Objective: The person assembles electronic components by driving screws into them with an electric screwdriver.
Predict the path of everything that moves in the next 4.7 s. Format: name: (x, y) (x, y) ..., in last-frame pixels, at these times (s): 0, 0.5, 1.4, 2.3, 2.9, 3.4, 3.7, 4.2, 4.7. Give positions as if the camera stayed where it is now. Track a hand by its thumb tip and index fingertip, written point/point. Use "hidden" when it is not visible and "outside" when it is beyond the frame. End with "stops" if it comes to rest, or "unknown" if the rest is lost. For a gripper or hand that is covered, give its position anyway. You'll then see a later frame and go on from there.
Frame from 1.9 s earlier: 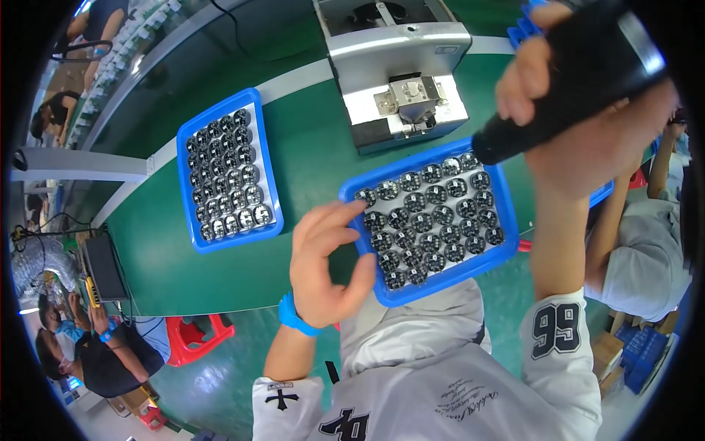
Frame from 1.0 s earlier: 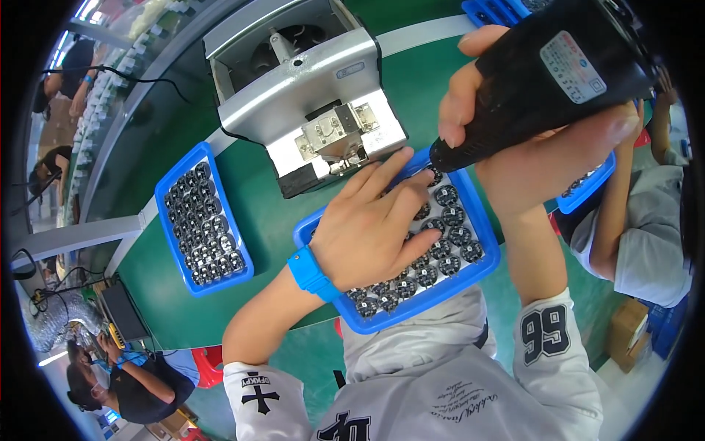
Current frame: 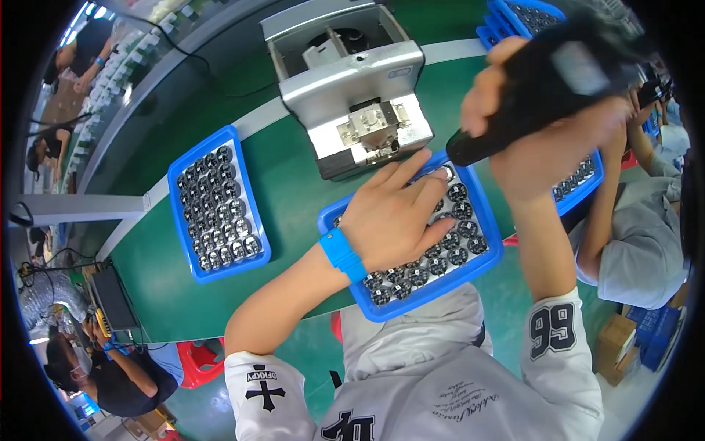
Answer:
black electric screwdriver: (545, 88) (373, 52) (581, 90) (533, 109) (528, 123) (586, 144) (563, 151) (566, 160) (568, 171)
left hand: (446, 222)/(440, 184) (450, 220)/(441, 183) (446, 218)/(439, 185) (420, 216)/(424, 176) (419, 214)/(425, 177) (417, 208)/(433, 171) (368, 228)/(401, 194) (332, 265)/(332, 250) (354, 250)/(350, 242)

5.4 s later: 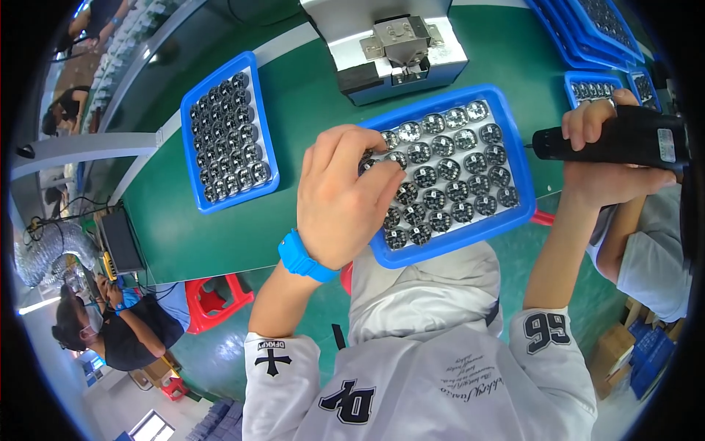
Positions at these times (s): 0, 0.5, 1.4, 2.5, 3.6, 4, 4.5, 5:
black electric screwdriver: (617, 138) (617, 138) (622, 144) (626, 144) (631, 59) outside outside (620, 75)
left hand: (393, 180)/(390, 173) (415, 170)/(417, 153) (451, 158)/(454, 144) (474, 175)/(487, 146) (483, 176)/(489, 144) (497, 178)/(488, 151) (497, 180)/(492, 150) (485, 181)/(491, 142)
right hand: (670, 209)/(613, 86) (666, 211)/(616, 88) (665, 214)/(619, 93) (673, 201)/(600, 74) unknown

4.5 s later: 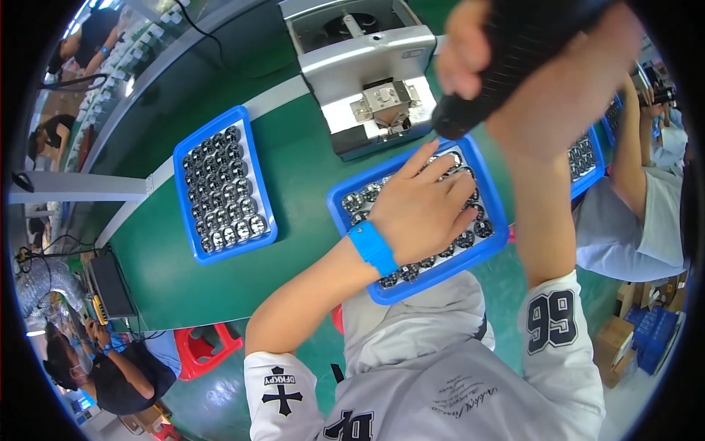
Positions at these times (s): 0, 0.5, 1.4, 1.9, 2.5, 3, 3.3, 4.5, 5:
black electric screwdriver: (518, 46) (574, 112) (562, 108) (560, 105) (556, 107) (551, 103) (535, 96) (598, 100) (576, 128)

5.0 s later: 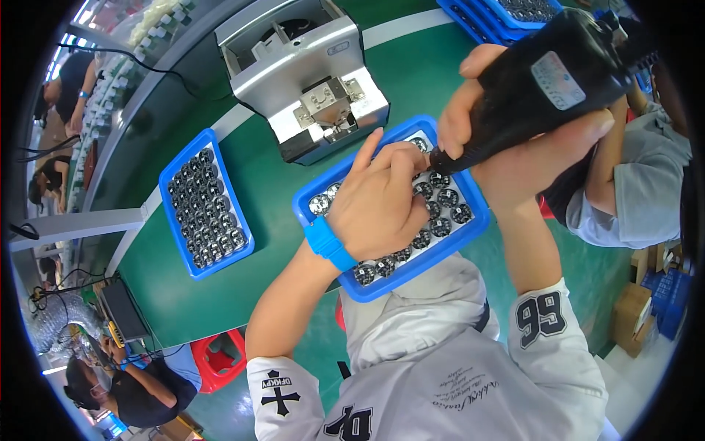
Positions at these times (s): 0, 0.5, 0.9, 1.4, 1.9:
black electric screwdriver: (534, 90) (515, 90) (506, 90) (583, 116) (543, 104)
left hand: (413, 200)/(417, 164) (413, 200)/(415, 166) (410, 198)/(412, 164) (425, 194)/(424, 162) (389, 173)/(394, 150)
right hand: (633, 134)/(458, 55) (606, 131)/(441, 68) (596, 134)/(438, 77) (640, 158)/(512, 68) (494, 101)/(510, 74)

